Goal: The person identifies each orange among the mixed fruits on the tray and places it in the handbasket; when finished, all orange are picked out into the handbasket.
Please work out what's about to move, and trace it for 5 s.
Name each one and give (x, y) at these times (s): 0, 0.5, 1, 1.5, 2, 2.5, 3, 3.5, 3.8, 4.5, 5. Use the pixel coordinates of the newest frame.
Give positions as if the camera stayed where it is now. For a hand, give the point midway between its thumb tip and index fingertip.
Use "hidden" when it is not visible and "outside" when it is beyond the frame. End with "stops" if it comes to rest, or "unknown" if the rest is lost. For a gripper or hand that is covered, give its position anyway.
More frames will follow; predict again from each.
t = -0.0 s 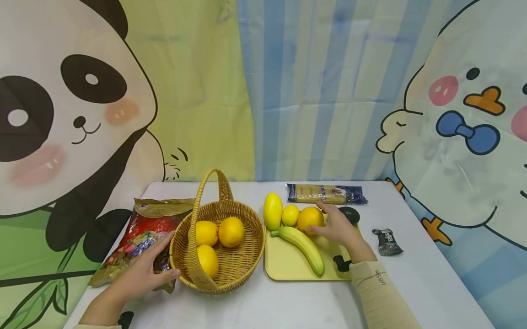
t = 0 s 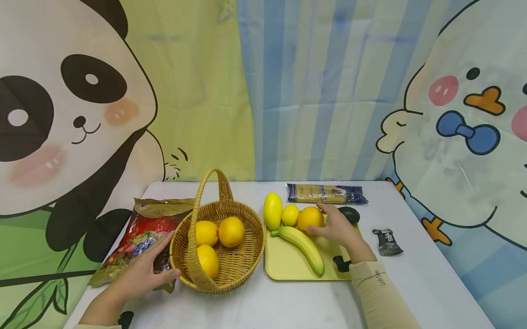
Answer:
orange: (310, 221) (311, 221) (311, 220) (313, 219) (311, 214) (304, 207) (287, 203) (264, 207) (251, 215) (230, 240) (222, 253)
right hand: (311, 215) (310, 219) (311, 217) (313, 217) (311, 212) (303, 206) (285, 203) (263, 206) (249, 214) (225, 239) (219, 252)

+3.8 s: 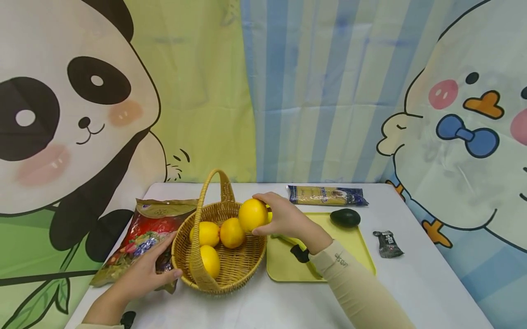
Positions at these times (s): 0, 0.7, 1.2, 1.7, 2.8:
orange: (253, 216) (232, 241) (224, 253) (223, 257) (225, 260)
right hand: (251, 215) (227, 240) (221, 252) (221, 257) (222, 260)

